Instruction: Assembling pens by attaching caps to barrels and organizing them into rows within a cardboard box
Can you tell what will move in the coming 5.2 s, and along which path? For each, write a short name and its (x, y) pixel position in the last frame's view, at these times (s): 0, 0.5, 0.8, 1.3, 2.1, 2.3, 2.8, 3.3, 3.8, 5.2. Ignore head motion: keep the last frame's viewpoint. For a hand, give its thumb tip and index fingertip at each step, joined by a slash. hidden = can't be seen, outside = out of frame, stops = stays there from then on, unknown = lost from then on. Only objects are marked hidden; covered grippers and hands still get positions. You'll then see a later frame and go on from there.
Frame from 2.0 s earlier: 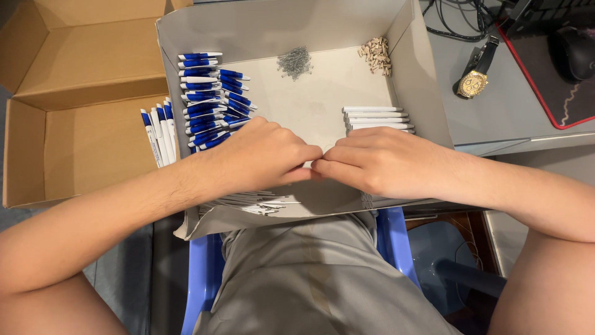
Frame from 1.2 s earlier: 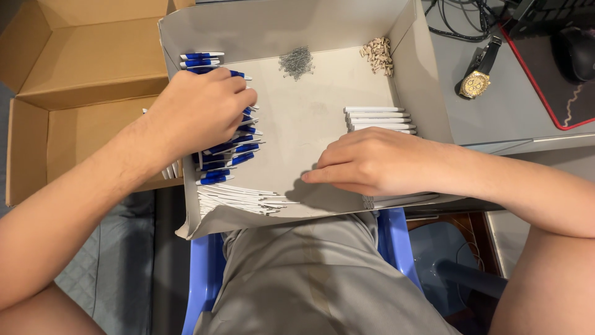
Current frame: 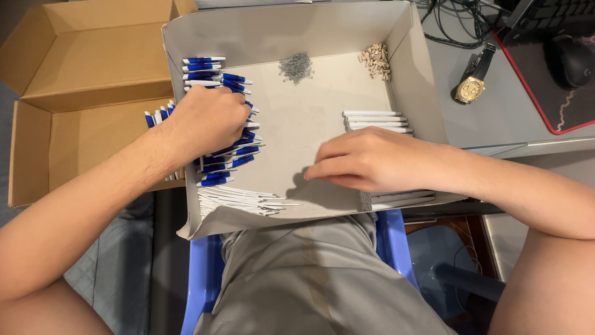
blue and white pen cap: hidden (249, 117) (262, 130) (291, 166) (304, 203) (305, 215) (303, 219) (300, 222) (305, 224) (293, 188)
white pen barrel: hidden hidden (369, 142) (369, 169) (348, 203) (343, 214) (340, 225) (359, 223) (366, 220) (358, 180)
left hand: (236, 126)/(235, 116) (245, 123)/(242, 116) (265, 134)/(260, 123) (281, 166)/(285, 159) (298, 214)/(307, 199) (305, 226)/(310, 211) (318, 238)/(320, 223) (298, 236)/(324, 214) (321, 231)/(327, 212) (304, 193)/(317, 177)
right hand: (328, 173)/(316, 178) (318, 161)/(305, 162) (335, 128)/(307, 125) (329, 174)/(314, 166) (322, 215)/(312, 194) (325, 224)/(312, 209) (337, 237)/(323, 218) (347, 235)/(328, 198) (361, 250)/(341, 188) (395, 170)/(382, 171)

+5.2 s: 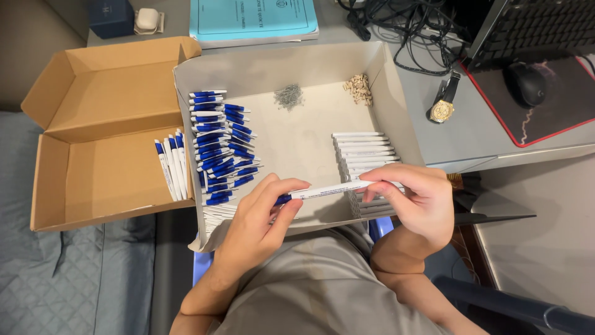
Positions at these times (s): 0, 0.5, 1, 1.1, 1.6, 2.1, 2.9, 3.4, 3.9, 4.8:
left hand: (296, 201)/(307, 187) (303, 204)/(310, 187) (308, 204)/(312, 189) (308, 206)/(316, 187) (307, 203)/(312, 190) (302, 196)/(306, 193) (294, 195)/(310, 179) (279, 195)/(305, 171) (285, 197)/(305, 175) (295, 199)/(307, 183)
right hand: (374, 178)/(363, 179) (374, 176)/(365, 191) (377, 174)/(378, 201) (376, 175)/(382, 207) (381, 176)/(371, 202) (364, 184)/(357, 179) (366, 181)/(359, 179) (366, 182)/(359, 188) (369, 182)/(363, 195) (376, 182)/(369, 198)

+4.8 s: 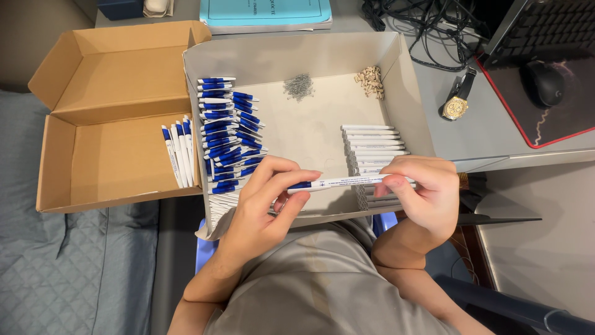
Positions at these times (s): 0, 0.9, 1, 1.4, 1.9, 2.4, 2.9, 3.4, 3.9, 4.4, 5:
left hand: (306, 189)/(318, 173) (306, 189)/(316, 181) (305, 189)/(316, 183) (309, 192)/(313, 177) (296, 192)/(310, 172) (298, 190)/(305, 170) (301, 191)/(305, 171) (308, 192)/(304, 171) (308, 192)/(305, 171) (309, 191)/(307, 174) (309, 193)/(308, 177)
right hand: (390, 174)/(380, 191) (392, 176)/(386, 201) (394, 177)/(389, 206) (402, 185)/(392, 206) (382, 177)/(375, 172) (375, 177)/(376, 172) (374, 178)/(376, 174) (377, 178)/(377, 175) (379, 178)/(375, 178) (381, 178)/(378, 184) (382, 178)/(379, 192)

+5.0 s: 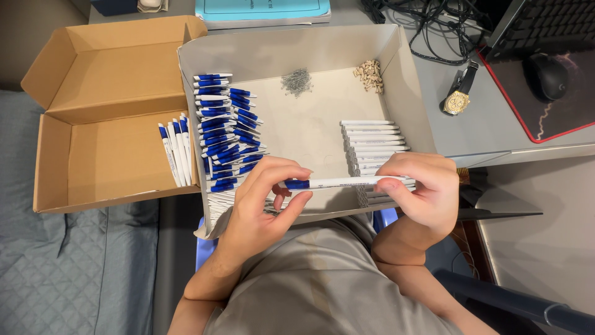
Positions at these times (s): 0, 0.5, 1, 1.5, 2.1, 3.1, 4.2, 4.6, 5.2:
blue and white pen cap: (297, 184) (297, 185) (297, 189) (295, 182) (292, 183) (290, 177) (261, 204) (49, 201) (40, 113)
white pen barrel: (357, 181) (357, 184) (357, 185) (355, 177) (350, 171) (348, 173) (319, 190) (131, 152) (112, 143)
left hand: (308, 191)/(307, 174) (309, 190)/(311, 175) (308, 187)/(316, 184) (306, 185)/(302, 169) (303, 185)/(300, 167) (303, 179)/(305, 167) (278, 204)/(272, 195) (78, 184)/(44, 183) (60, 115)/(7, 80)
right hand: (382, 175)/(379, 189) (388, 174)/(384, 198) (390, 173)/(393, 206) (382, 172)/(375, 187) (368, 167)/(368, 160) (364, 174)/(364, 171) (366, 179)/(358, 183) (374, 181)/(368, 186) (405, 177)/(395, 181)

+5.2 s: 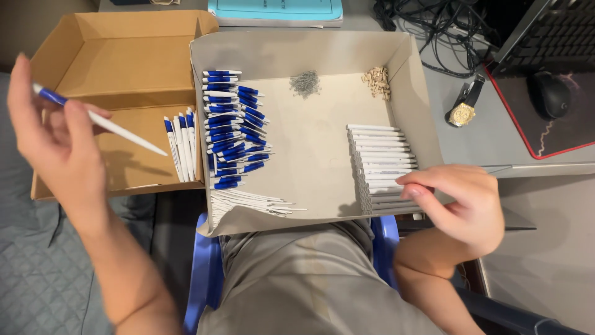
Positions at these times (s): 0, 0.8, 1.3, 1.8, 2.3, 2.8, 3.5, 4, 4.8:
blue and white pen cap: (52, 96) (143, 97) (150, 101) (171, 108) (185, 112) (179, 116) stops
white pen barrel: (121, 131) (146, 145) (152, 150) (174, 152) (191, 151) (187, 152) (195, 136) stops
left hand: (72, 100)/(22, 61) (142, 100)/(147, 93) (151, 107)/(155, 95) (167, 112)/(174, 106) (187, 117)/(186, 110) (184, 121)/(183, 109) (219, 120)/(223, 115) (259, 196)/(258, 189) (270, 184)/(260, 192)
right hand: (413, 182)/(403, 186) (377, 161)/(375, 165) (375, 162)/(372, 165) (376, 162)/(373, 165) (375, 163)/(372, 165) (374, 162)/(372, 167) (372, 163)/(368, 161) (346, 78)/(347, 84) (303, 75)/(308, 79)

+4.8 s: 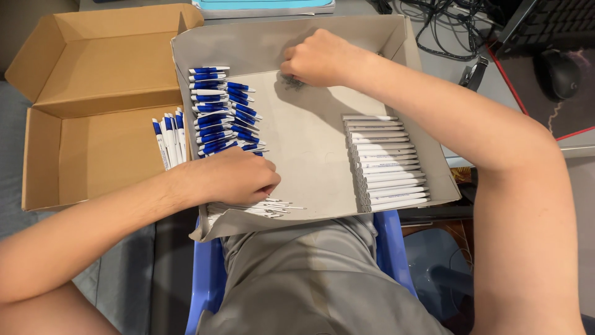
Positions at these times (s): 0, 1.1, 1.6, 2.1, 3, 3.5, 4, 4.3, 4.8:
thin white ink refill: hidden (427, 104) (541, 138) (565, 147) (412, 145) (328, 144) (322, 175) (323, 180) (321, 184)
small metal spring: hidden hidden hidden hidden hidden (339, 149) (333, 173) (330, 179) hidden
left hand: (267, 185)/(257, 193) (426, 104)/(424, 96) (544, 139)/(536, 133) (542, 125)/(573, 134) (437, 112)/(476, 127) (301, 151)/(313, 143) (313, 176)/(298, 182) (310, 176)/(295, 185) (311, 183)/(298, 188)
right hand: (297, 68)/(302, 72) (297, 66)/(301, 66) (273, 67)/(277, 63) (259, 65)/(263, 62) (298, 129)/(303, 126) (349, 155)/(338, 148) (344, 179)/(337, 173) (340, 184)/(332, 177) (338, 188)/(327, 184)

